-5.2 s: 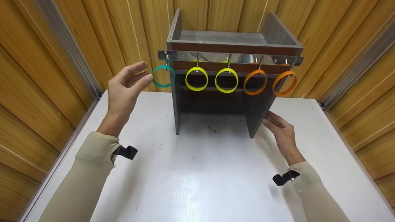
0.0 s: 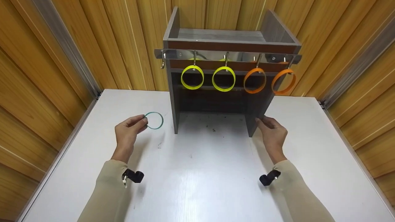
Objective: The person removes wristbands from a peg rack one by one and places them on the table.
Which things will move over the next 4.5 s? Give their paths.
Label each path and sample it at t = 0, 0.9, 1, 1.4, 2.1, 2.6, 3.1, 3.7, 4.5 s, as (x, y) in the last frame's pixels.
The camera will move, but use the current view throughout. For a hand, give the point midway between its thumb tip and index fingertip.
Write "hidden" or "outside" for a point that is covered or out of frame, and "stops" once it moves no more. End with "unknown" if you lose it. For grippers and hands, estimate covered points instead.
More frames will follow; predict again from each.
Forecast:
teal wristband: (154, 120) (161, 132) stops
left hand: (149, 120) (156, 132) (156, 133) (156, 134) (158, 121) (170, 103) (182, 89) (187, 84) (189, 81)

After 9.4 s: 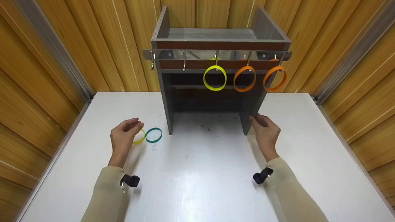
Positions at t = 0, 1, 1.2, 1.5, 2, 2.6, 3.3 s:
left hand: (144, 123) (169, 108) (177, 105) (186, 101) (196, 94) (205, 85) (210, 81)

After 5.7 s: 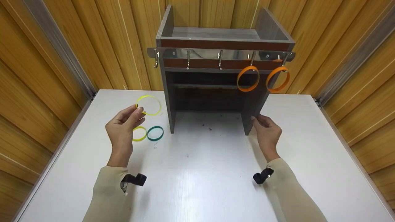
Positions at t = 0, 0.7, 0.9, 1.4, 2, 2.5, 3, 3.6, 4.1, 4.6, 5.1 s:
yellow wristband: (149, 105) (130, 116) (126, 119) (120, 124) (121, 130) (120, 133) stops
left hand: (142, 109) (124, 120) (121, 123) (116, 128) (116, 134) (117, 137) (119, 138) (128, 128) (150, 117) (171, 112) (191, 108)

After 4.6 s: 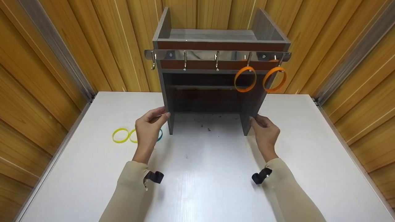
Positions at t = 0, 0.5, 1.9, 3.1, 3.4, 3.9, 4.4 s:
left hand: (170, 113) (189, 109) (224, 91) (241, 86) (242, 83) stops

